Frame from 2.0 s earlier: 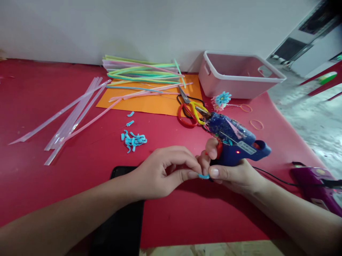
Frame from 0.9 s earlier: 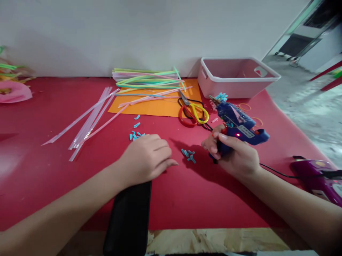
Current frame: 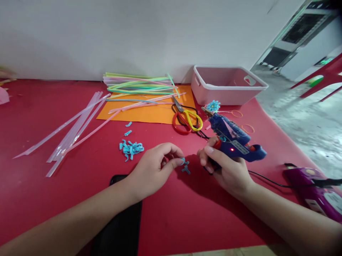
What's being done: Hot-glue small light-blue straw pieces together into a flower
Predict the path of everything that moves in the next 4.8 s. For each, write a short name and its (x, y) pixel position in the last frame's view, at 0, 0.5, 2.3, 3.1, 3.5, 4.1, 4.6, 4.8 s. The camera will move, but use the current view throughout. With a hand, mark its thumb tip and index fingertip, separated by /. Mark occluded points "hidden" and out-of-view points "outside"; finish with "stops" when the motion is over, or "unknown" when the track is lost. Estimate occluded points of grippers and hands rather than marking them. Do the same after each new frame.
blue hot glue gun: (232, 137) (219, 145) (232, 146) (232, 148) (221, 171) (212, 166) stops
small light-blue straw piece: (183, 160) (184, 159) (188, 160) (187, 158) (174, 143) stops
left hand: (183, 159)/(181, 161) (184, 162)/(181, 157) (189, 165)/(185, 168) (185, 162)/(186, 168) (172, 148)/(171, 158) (173, 150)/(173, 158) (174, 150)/(172, 160) (174, 150)/(174, 157)
right hand: (205, 146)/(209, 150) (188, 161)/(197, 155) (192, 160)/(202, 156) (195, 160)/(199, 161) (204, 172)/(205, 169) (203, 169)/(202, 167) stops

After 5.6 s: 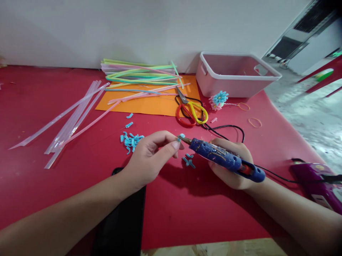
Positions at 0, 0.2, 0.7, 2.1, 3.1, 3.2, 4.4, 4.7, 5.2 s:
blue hot glue gun: (221, 157) (222, 157) (224, 158) (225, 157) (223, 157) (223, 157) (228, 160) stops
small light-blue straw piece: (181, 137) (181, 137) (181, 138) (181, 137) (182, 136) (182, 136) (184, 141) stops

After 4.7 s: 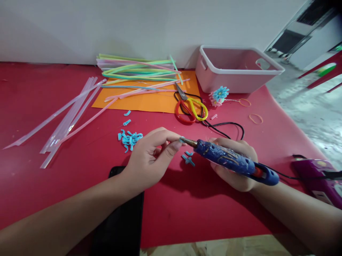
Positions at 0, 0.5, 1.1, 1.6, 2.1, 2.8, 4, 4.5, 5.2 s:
blue hot glue gun: (230, 159) (229, 157) (239, 135) (227, 130) (222, 132) (222, 132) (220, 151) (220, 151) (218, 153)
small light-blue straw piece: (182, 139) (182, 141) (189, 146) (195, 156) (196, 161) (198, 162) (176, 126) stops
left hand: (179, 144)/(181, 150) (179, 143)/(179, 150) (181, 148)/(183, 152) (182, 159)/(188, 155) (196, 160)/(190, 169) (200, 167)/(194, 171) (181, 132)/(174, 136) (180, 133)/(174, 136) (180, 134)/(172, 138)
right hand: (212, 165)/(209, 161) (213, 163)/(210, 160) (204, 146)/(207, 148) (200, 152)/(201, 146) (199, 153)/(200, 149) (199, 153)/(201, 149) (203, 154)/(208, 154) (204, 155)/(211, 157) (204, 156)/(211, 160)

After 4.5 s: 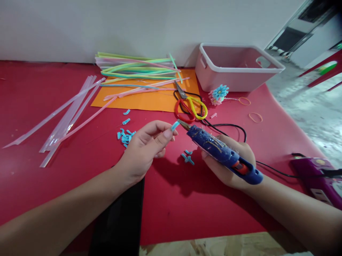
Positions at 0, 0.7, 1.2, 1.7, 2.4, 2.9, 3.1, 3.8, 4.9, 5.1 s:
blue hot glue gun: (219, 150) (218, 152) (215, 152) (213, 153) (212, 154) (212, 155) (213, 155) (222, 150) (219, 152) (226, 153)
left hand: (179, 131)/(173, 135) (179, 132)/(171, 137) (177, 132)/(169, 140) (173, 133)/(167, 141) (169, 134)/(164, 142) (169, 135)/(164, 142) (169, 133)/(164, 142) (180, 133)/(175, 137) stops

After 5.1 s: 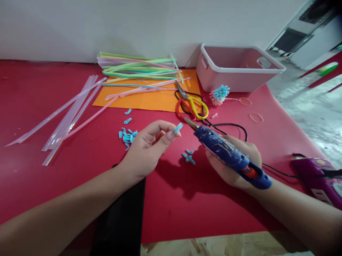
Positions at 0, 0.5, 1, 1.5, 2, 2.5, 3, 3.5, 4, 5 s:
blue hot glue gun: (227, 152) (223, 155) (222, 156) (228, 155) (222, 156) (222, 156) (225, 156) (220, 156) stops
right hand: (207, 150)/(212, 155) (205, 156)/(207, 156) (206, 155)/(210, 157) (206, 154)/(212, 157) (206, 155)/(209, 157) (206, 156)/(208, 157) (206, 155)/(211, 158) (206, 157)/(210, 159) stops

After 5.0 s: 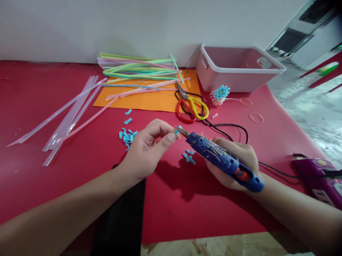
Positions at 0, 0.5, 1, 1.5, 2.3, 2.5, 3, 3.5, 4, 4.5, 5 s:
blue hot glue gun: (219, 156) (221, 157) (219, 158) (228, 158) (219, 158) (219, 158) (218, 159) (248, 138) (230, 131) (227, 129) (246, 133)
small light-blue straw piece: (177, 131) (177, 129) (179, 129) (179, 130) (178, 129) (179, 130) (179, 129) (189, 141) (195, 155) (192, 152) (193, 152)
left hand: (180, 134)/(174, 141) (178, 132)/(175, 139) (179, 132)/(175, 139) (178, 135)/(174, 142) (178, 134)/(175, 141) (180, 133)/(174, 143) (180, 133)/(173, 142) (189, 144)/(184, 152) (195, 156)/(189, 165) (188, 158)/(189, 155) (185, 155)/(185, 162)
right hand: (206, 159)/(210, 158) (206, 157)/(210, 157) (206, 159)/(211, 160) (208, 156)/(212, 158) (206, 159)/(211, 160) (208, 159)/(210, 159) (204, 162)/(210, 161) (206, 147)/(212, 148) (198, 152)/(202, 154) (197, 147)/(202, 150) (198, 155)/(207, 147)

